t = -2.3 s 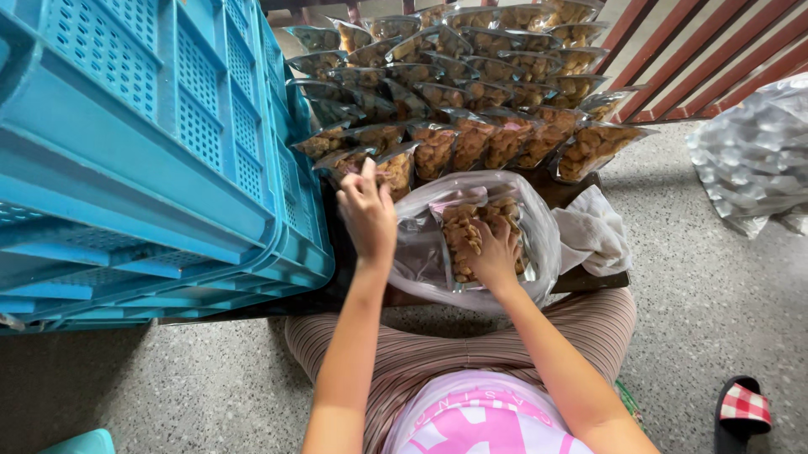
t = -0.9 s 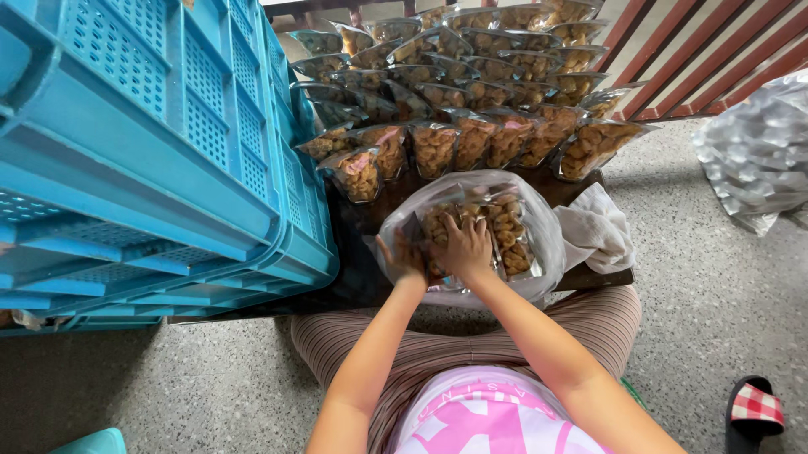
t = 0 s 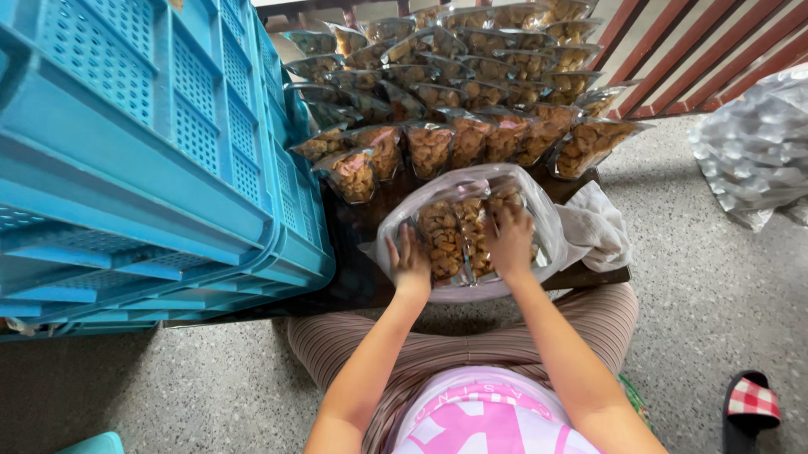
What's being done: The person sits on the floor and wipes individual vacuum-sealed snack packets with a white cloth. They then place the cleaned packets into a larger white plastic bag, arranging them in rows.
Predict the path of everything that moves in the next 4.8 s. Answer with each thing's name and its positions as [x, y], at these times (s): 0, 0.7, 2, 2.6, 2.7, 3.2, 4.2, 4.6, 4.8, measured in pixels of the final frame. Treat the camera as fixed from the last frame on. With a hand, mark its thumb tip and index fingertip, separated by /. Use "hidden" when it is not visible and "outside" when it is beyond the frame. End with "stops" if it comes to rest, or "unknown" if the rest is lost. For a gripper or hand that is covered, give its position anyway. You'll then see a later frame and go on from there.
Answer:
large white plastic bag: [467, 233] [467, 233] [471, 241] [470, 237] [470, 236] [476, 240] stops
clear packet of brown snacks: [441, 240] [444, 235] [451, 246] [458, 253] [455, 252] [453, 268] stops
clear packet of brown snacks: [350, 175] [350, 175] [350, 175] [350, 175] [350, 175] [353, 181] [452, 218] [461, 283] [436, 267]
left hand: [421, 270]/[419, 252] [423, 261]/[418, 254] [442, 282]/[415, 248] [429, 275]/[426, 231] [431, 266]/[421, 230] [346, 178]/[344, 163] [425, 178]/[436, 156] [412, 253]/[386, 237] [399, 247]/[389, 237]
right hand: [482, 223]/[490, 204] [500, 235]/[524, 208] [475, 251]/[479, 231] [453, 246]/[479, 216] [454, 244]/[478, 216] [450, 270]/[445, 253] [437, 256]/[464, 200] [447, 286]/[460, 239] [422, 270]/[437, 223]

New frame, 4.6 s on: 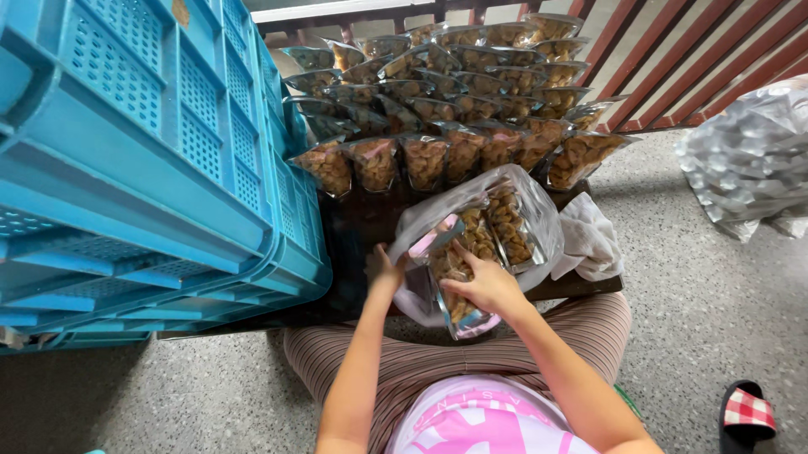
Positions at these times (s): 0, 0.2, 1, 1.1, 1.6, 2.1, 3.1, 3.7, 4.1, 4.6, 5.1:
large white plastic bag: [477, 246] [474, 242] [474, 239] [474, 239] [473, 242] [473, 242] [473, 242] [471, 240] [484, 237] [444, 241] [459, 225]
clear packet of brown snacks: [443, 251] [443, 251] [451, 246] [454, 252] [460, 249] [460, 249] [457, 235] [481, 214] stops
clear packet of brown snacks: [454, 280] [430, 265] [418, 259] [423, 261] [440, 237] stops
clear packet of brown snacks: [424, 161] [424, 161] [424, 161] [424, 161] [440, 160] [526, 175] [441, 244] [460, 240] [498, 221] stops
clear packet of brown snacks: [478, 236] [478, 236] [478, 236] [478, 236] [478, 236] [483, 231] [491, 222] [518, 204] stops
clear packet of brown snacks: [509, 224] [509, 224] [509, 224] [509, 224] [509, 224] [509, 224] [509, 224] [509, 224] [503, 219] [496, 213] [496, 215]
left hand: [408, 254]/[382, 239] [395, 249]/[385, 240] [394, 244]/[385, 232] [399, 240]/[378, 221] [413, 137]/[419, 132] [463, 150]/[466, 130] [447, 287]/[437, 233] [451, 271]/[447, 234] [512, 247]/[522, 228] [476, 251]/[494, 239] [483, 254]/[507, 244]
right hand: [442, 286]/[454, 239] [417, 270]/[432, 224] [412, 263]/[420, 226] [437, 244]/[440, 223] [531, 232]/[528, 224] [488, 233]/[530, 175] [451, 253]/[457, 216] [553, 258]/[559, 247] [535, 275]/[530, 271] [529, 252]/[520, 250] [545, 239]/[530, 233]

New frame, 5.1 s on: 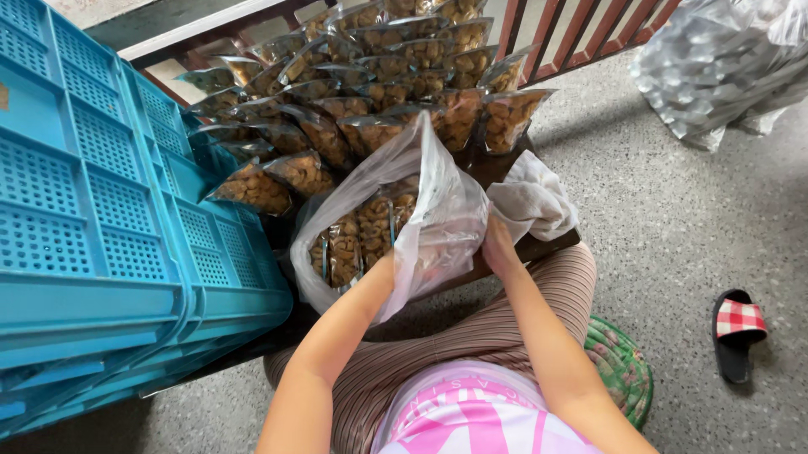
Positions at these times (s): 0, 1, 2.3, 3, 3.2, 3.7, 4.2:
large white plastic bag: [394, 224] [388, 233] [393, 231] [389, 235] [373, 245] [414, 227] [412, 231]
left hand: [432, 243]/[454, 227] [437, 267]/[453, 235] [457, 198]/[454, 175] [335, 288]/[317, 270] [359, 281]/[347, 252] [314, 231]/[318, 222] [318, 226]/[315, 229]
right hand: [484, 217]/[470, 214] [468, 203]/[467, 203] [449, 142]/[445, 135] [334, 279]/[315, 251] [354, 279]/[346, 255] [365, 279]/[353, 256] [352, 277]/[339, 256]

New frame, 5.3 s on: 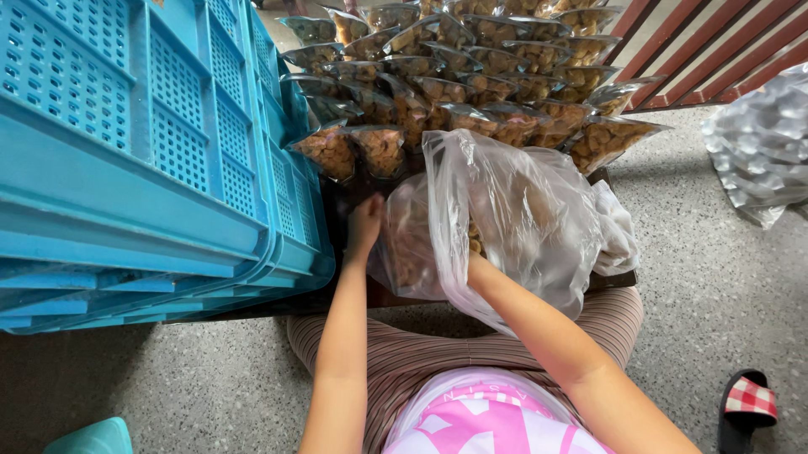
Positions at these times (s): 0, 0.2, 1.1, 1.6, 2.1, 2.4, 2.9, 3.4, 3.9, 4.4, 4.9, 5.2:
large white plastic bag: [486, 231] [488, 227] [480, 233] [480, 233] [484, 237] [476, 232] [458, 230] [472, 231] [458, 231] [454, 232] [459, 224] [464, 216]
clear packet of brown snacks: hidden hidden hidden hidden [541, 223] [541, 223] [541, 223] [541, 223] [541, 223] [541, 223] [529, 208] [509, 202]
left hand: [379, 202]/[378, 199] [365, 227]/[368, 216] [357, 231]/[370, 211] [357, 229]/[367, 225] [409, 245]/[390, 215] [365, 208]/[370, 200] [371, 247]/[376, 252] [347, 232]/[342, 232] [367, 199]/[373, 206] [361, 204]/[363, 194] [507, 232]/[526, 219] [492, 246]/[506, 229]
right hand: [421, 261]/[408, 240] [420, 261]/[407, 241] [618, 189]/[603, 183] [634, 175]/[617, 173] [581, 183]/[560, 195] [603, 177]/[574, 183] [556, 214]/[554, 220] [613, 212]/[601, 196] [531, 190]/[534, 198] [576, 198]/[565, 200] [563, 202]/[553, 195] [549, 176]/[540, 173]

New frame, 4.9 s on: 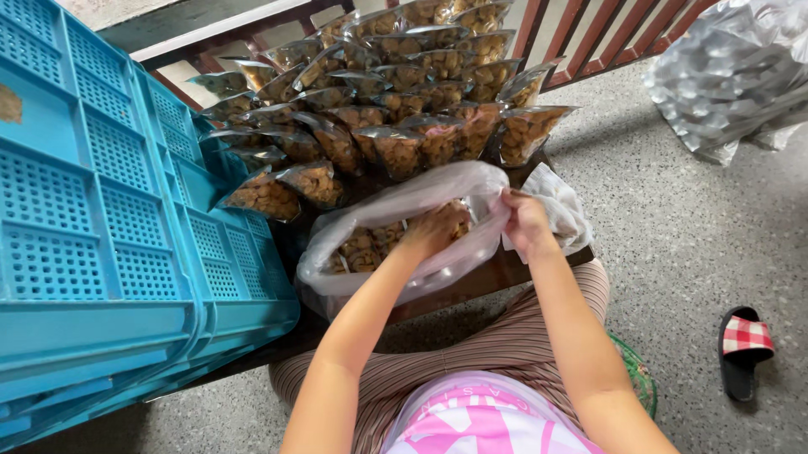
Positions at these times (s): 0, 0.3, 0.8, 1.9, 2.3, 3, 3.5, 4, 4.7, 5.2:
clear packet of brown snacks: [454, 219] [440, 213] [438, 230] hidden hidden hidden [444, 242] stops
left hand: [458, 235]/[473, 219] [447, 251]/[458, 231] [436, 248]/[453, 237] [452, 256]/[468, 247] [457, 272]/[470, 247] [474, 255]/[467, 237] [497, 172]/[480, 166] [495, 207]/[493, 198] [485, 216]/[490, 212] [478, 250]/[483, 229]
right hand: [505, 194]/[496, 189] [477, 177]/[468, 176] [465, 222]/[457, 221] [474, 195]/[468, 186] [455, 193]/[457, 181] [489, 237]/[509, 211] [489, 262]/[505, 245] [488, 265]/[488, 249] [501, 265]/[506, 245] [501, 243]/[492, 233]

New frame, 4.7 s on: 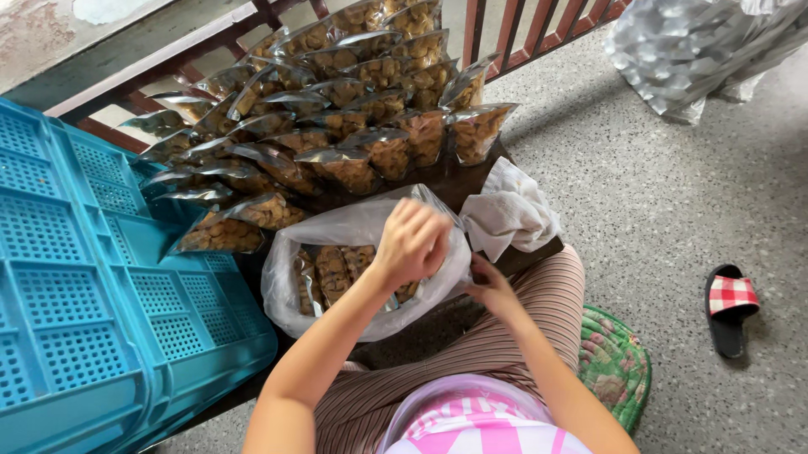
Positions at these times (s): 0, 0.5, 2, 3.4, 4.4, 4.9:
large white plastic bag: [366, 265] [376, 263] [375, 263] [371, 269] [381, 271] [380, 266]
clear packet of brown snacks: [361, 265] [361, 265] [361, 265] [361, 265] [374, 277] [376, 267]
clear packet of brown snacks: [306, 281] [306, 281] [306, 281] [306, 281] [318, 307] [317, 289]
clear packet of brown snacks: [332, 275] [332, 275] [332, 275] [332, 275] [346, 293] [346, 281]
clear packet of brown snacks: hidden hidden [380, 271] [380, 271] [403, 258] [408, 253]
clear packet of brown snacks: [391, 283] [391, 283] [391, 283] [391, 283] [427, 248] [433, 240]
left hand: [441, 238]/[445, 234] [445, 266]/[448, 245] [295, 289]/[288, 288] [291, 318]/[291, 326] [287, 323]/[300, 315] [288, 275]/[293, 282]
right hand: [470, 279]/[474, 257] [466, 258]/[456, 248] [458, 201]/[453, 201] [459, 207]/[472, 220] [474, 212]/[464, 212] [435, 192]/[436, 200]

